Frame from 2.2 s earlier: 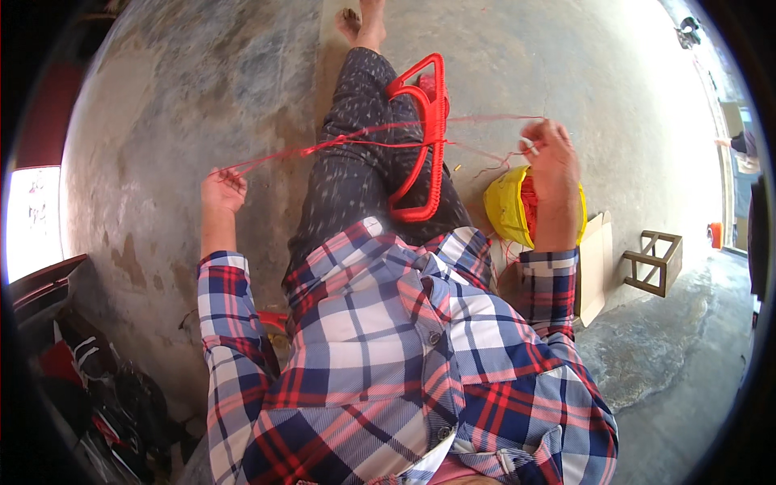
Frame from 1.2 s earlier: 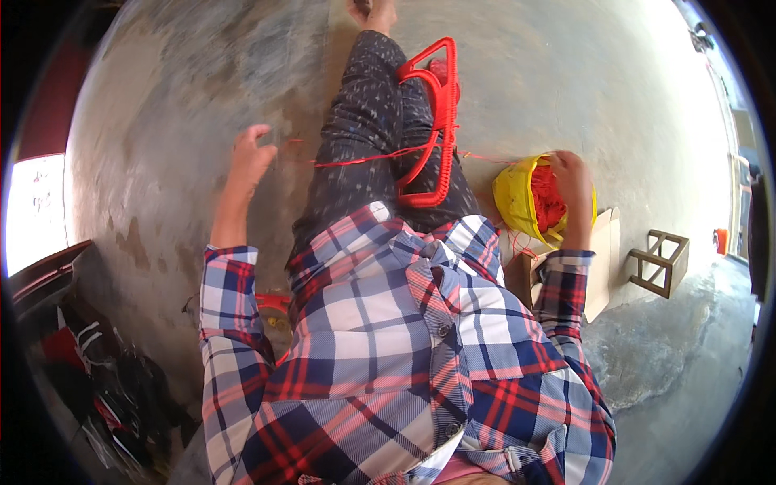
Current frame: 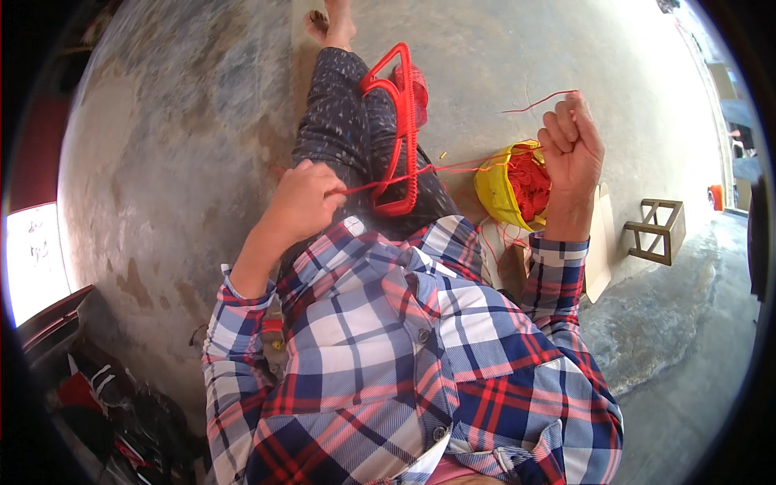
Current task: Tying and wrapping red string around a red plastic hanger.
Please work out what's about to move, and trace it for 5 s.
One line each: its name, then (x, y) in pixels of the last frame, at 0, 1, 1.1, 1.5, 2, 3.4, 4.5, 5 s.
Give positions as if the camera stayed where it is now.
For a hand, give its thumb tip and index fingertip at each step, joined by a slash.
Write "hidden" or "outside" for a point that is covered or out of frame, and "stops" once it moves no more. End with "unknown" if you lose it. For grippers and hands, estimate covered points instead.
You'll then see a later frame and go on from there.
long red string: (418, 172) (409, 117) (405, 111) (365, 122) (369, 112) (442, 118) (426, 202) (378, 256)
left hand: (346, 184)/(346, 176) (370, 113)/(379, 133) (355, 100)/(369, 117) (338, 73)/(337, 67) (373, 142)/(395, 129) (433, 119)/(422, 93) (423, 217)/(437, 193) (378, 266)/(397, 247)
right hand: (589, 108)/(580, 106) (457, 115)/(462, 120) (452, 121)/(457, 125) (423, 189)/(420, 191) (440, 127)/(437, 136) (494, 115)/(479, 137) (444, 143)/(441, 164) (395, 227)/(404, 233)

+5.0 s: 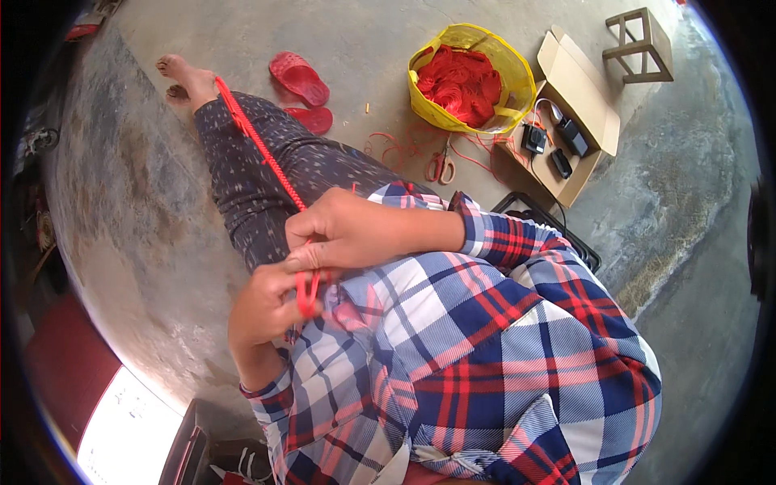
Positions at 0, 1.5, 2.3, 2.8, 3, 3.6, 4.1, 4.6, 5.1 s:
long red string: (308, 292) (261, 216) (312, 171) (313, 142) (294, 145) (235, 176) (211, 234) (216, 263) (219, 269)
short thin string piece: (386, 145) (386, 145) (386, 145) (386, 145) (386, 145) (386, 145) (386, 145) (378, 149) (371, 153)
left hand: (321, 294)/(328, 265) (257, 213)/(269, 184) (338, 182)/(302, 103) (339, 158)/(340, 147) (322, 150)/(328, 156) (255, 167)/(268, 179) (223, 219)/(233, 228) (225, 251)/(239, 257) (229, 259)/(242, 260)
right hand: (296, 268)/(316, 258) (279, 229)/(262, 207) (338, 178)/(337, 171) (316, 145)/(316, 138) (317, 125)/(308, 117) (359, 139)/(363, 146) (414, 171)/(416, 174) (371, 156)/(368, 149) (392, 156)/(397, 152)

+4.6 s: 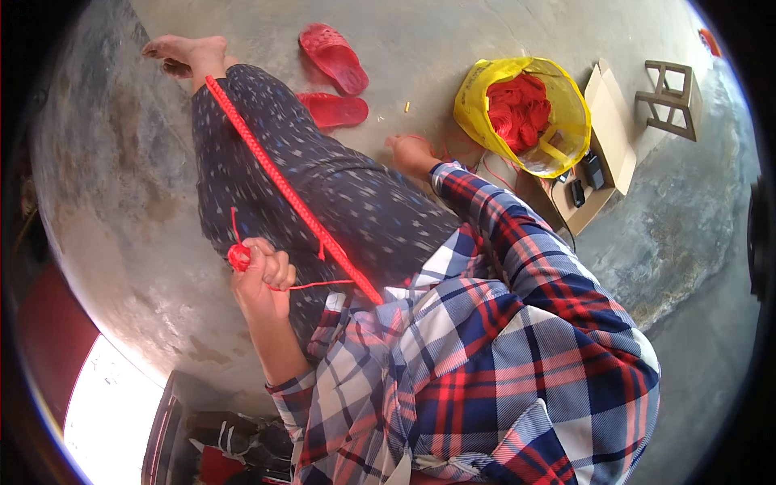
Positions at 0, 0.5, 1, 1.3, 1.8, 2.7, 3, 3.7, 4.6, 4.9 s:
long red string: (239, 256) (243, 263) (245, 243) (279, 202) (259, 204) (301, 186) (306, 187) hidden (285, 165) (293, 180)
short thin string piece: (409, 158) (406, 163) (381, 147) (295, 231) (271, 257) (271, 221) (278, 219) hidden (263, 239) hidden
left hand: (249, 245)/(263, 251) (254, 254)/(267, 256) (259, 229)/(276, 227) (326, 198)/(315, 163) (291, 194)/(294, 195) (310, 191)/(304, 185) (312, 200)/(310, 185) (323, 188)/(322, 181) (286, 174)/(295, 174) (303, 184)/(287, 183)
right hand: (394, 155)/(392, 147) (414, 159)/(420, 155) (390, 125)/(391, 124) (355, 168)/(358, 161) (348, 207)/(344, 206) (328, 198)/(295, 157) (324, 182)/(311, 168) (323, 202)/(264, 189) (309, 191)/(316, 194) (302, 202)/(309, 204)

